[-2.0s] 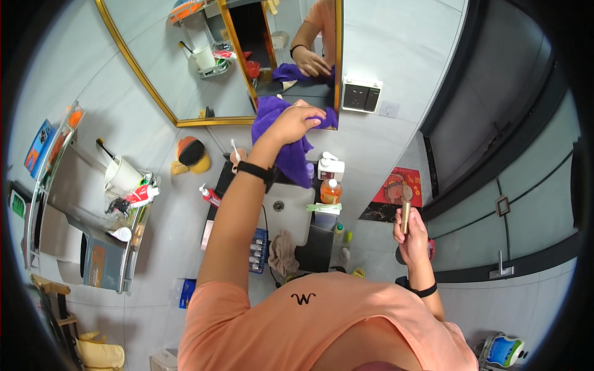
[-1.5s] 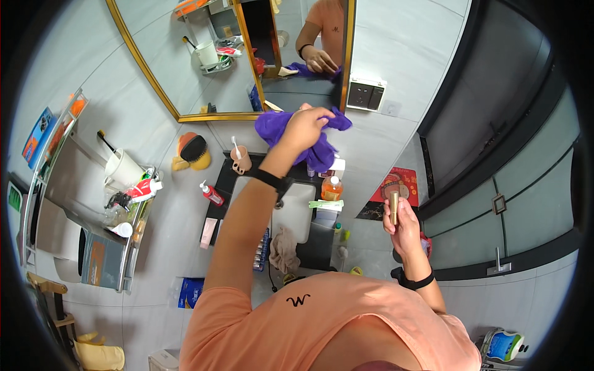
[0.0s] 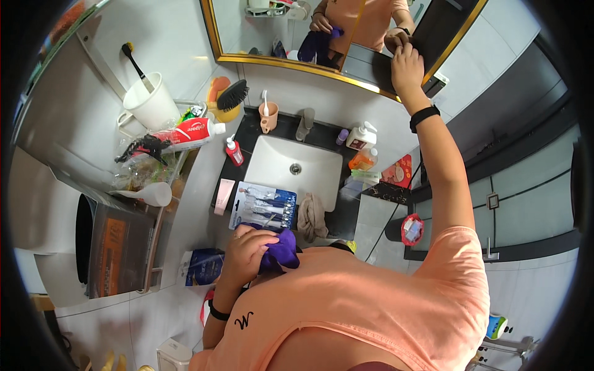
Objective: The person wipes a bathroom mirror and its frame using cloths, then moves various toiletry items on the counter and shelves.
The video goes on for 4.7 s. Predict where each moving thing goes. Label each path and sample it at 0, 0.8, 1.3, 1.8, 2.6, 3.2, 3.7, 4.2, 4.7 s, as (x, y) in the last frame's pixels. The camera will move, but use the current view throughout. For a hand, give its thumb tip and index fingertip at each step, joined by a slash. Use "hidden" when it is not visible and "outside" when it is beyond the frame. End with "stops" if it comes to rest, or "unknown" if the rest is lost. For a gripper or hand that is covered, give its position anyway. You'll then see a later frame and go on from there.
purple cloth: (280, 250) (329, 248) (404, 241) (376, 220) (351, 215) (355, 211) stops
gold-handled brush: (397, 39) (401, 55) (404, 67) stops
toothbrush multipack: (265, 207) (265, 207) (265, 207) (265, 207) (265, 207) (265, 207) (262, 210) (261, 210) (300, 197)
left hand: (268, 244)/(274, 237) (316, 242)/(325, 236) (397, 231)/(402, 229) (358, 211)/(367, 203) (346, 79)/(344, 57) (257, 158)/(256, 145) (255, 234)/(261, 235) (257, 231)/(252, 224) (275, 217)/(270, 205)
right hand: (398, 56)/(401, 49) (387, 181)/(385, 173) (373, 243)/(362, 233) (369, 216)/(367, 211) (353, 227)/(350, 219) (332, 210)/(330, 205) (361, 216)/(365, 206) (353, 218)/(360, 208) (357, 220)/(361, 210)

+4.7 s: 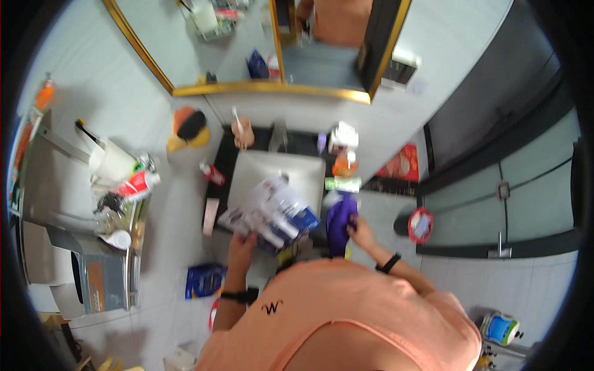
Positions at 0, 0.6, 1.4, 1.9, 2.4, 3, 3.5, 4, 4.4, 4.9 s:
gold-edged sliding mirror door: (209, 42) (209, 42) (209, 42) (209, 42) (209, 42) outside outside outside outside outside
toothbrush multipack: (271, 215) (365, 238) (294, 223) (295, 228) (288, 221) stops
beige cloth: (292, 224) (293, 220) (235, 224) (247, 203) (251, 220) (270, 211) (286, 196) (285, 187) (279, 197) (242, 201)
left hand: (254, 234)/(250, 223) (315, 240)/(313, 223) (227, 232)/(220, 218) (220, 217)/(235, 194) (221, 226)/(239, 201) (247, 223)/(275, 184) (254, 208)/(275, 164) (251, 203)/(267, 161) (252, 207)/(266, 168) (248, 198)/(246, 187)
right hand: (347, 227)/(351, 215) (378, 248)/(377, 244) (307, 219)/(309, 217) (316, 226)/(320, 214) (417, 205)/(412, 202) (291, 18)/(301, 23) (375, 27)/(385, 25) (359, 33)/(350, 21) (392, 36)/(377, 20) (396, 45)/(377, 23)

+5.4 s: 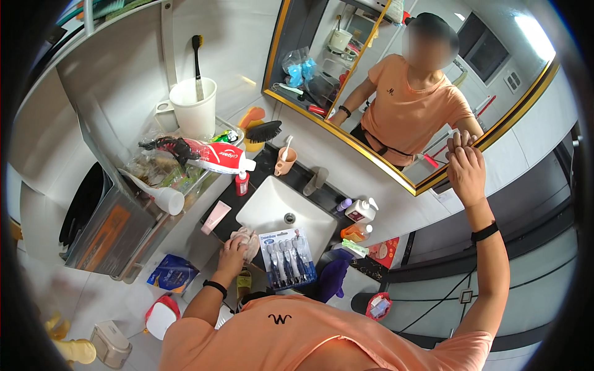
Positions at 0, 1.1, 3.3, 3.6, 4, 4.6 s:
beige cloth: (245, 243) hidden (257, 237) stops
slim red tube: (316, 110) (320, 113) (341, 264) (340, 263) stops
clear plastic socket cover: (321, 88) (321, 88) (321, 88) (321, 88) (321, 88) (325, 75)
left hand: (243, 258)/(246, 247) (320, 113)/(322, 102) (282, 244)/(284, 240) (282, 244)/(283, 241) (299, 150)/(301, 142) (330, 94)/(324, 70)
right hand: (452, 162)/(453, 146) (454, 172)/(455, 166) (344, 263)/(342, 267) (340, 259)/(340, 263) (337, 258)/(342, 260) (342, 270)/(353, 269)

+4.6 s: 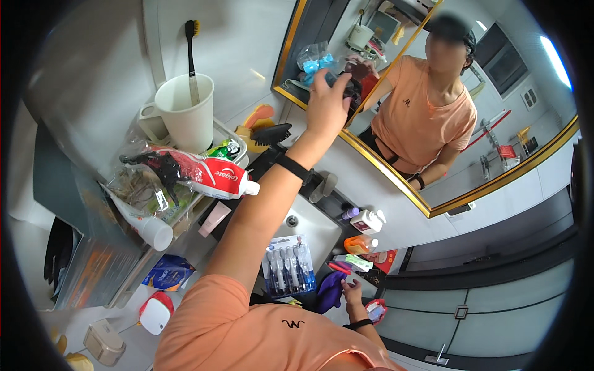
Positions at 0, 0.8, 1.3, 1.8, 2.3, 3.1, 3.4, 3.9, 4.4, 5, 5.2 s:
clear plastic socket cover: (345, 76) (329, 69) (330, 67) (332, 64) (386, 218) (452, 206) (449, 197) (444, 195) (444, 194) (437, 191) (438, 190)
left hand: (349, 98)/(346, 71) (321, 87)/(321, 66) (318, 79)/(312, 59) (316, 71)/(306, 50) (365, 233)/(376, 226) (425, 238)/(446, 234) (433, 229)/(452, 219) (432, 225)/(449, 215) (430, 227)/(450, 213) (429, 240)/(447, 221) (409, 273)/(428, 259)
right hand: (342, 279)/(354, 277) (344, 287)/(353, 287) (341, 290)/(349, 290) (340, 294)/(348, 294) (392, 293)/(388, 292) (450, 231)/(454, 211) (443, 220)/(448, 208) (442, 213)/(446, 210) (447, 210)/(450, 203) (441, 208)/(447, 201) (439, 207)/(443, 201)

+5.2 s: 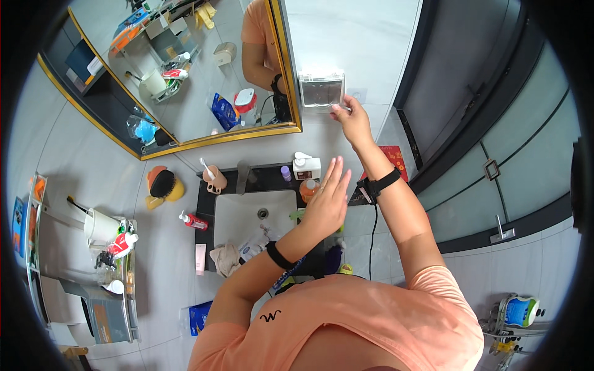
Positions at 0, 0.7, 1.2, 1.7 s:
clear plastic socket cover: (322, 91) (325, 92) (324, 66) (326, 92)
left hand: (342, 193)/(347, 166) (308, 217)/(311, 193) stops
right hand: (332, 104)/(337, 93) (345, 99)/(336, 104) (353, 54)/(341, 64) (353, 101)/(340, 103)

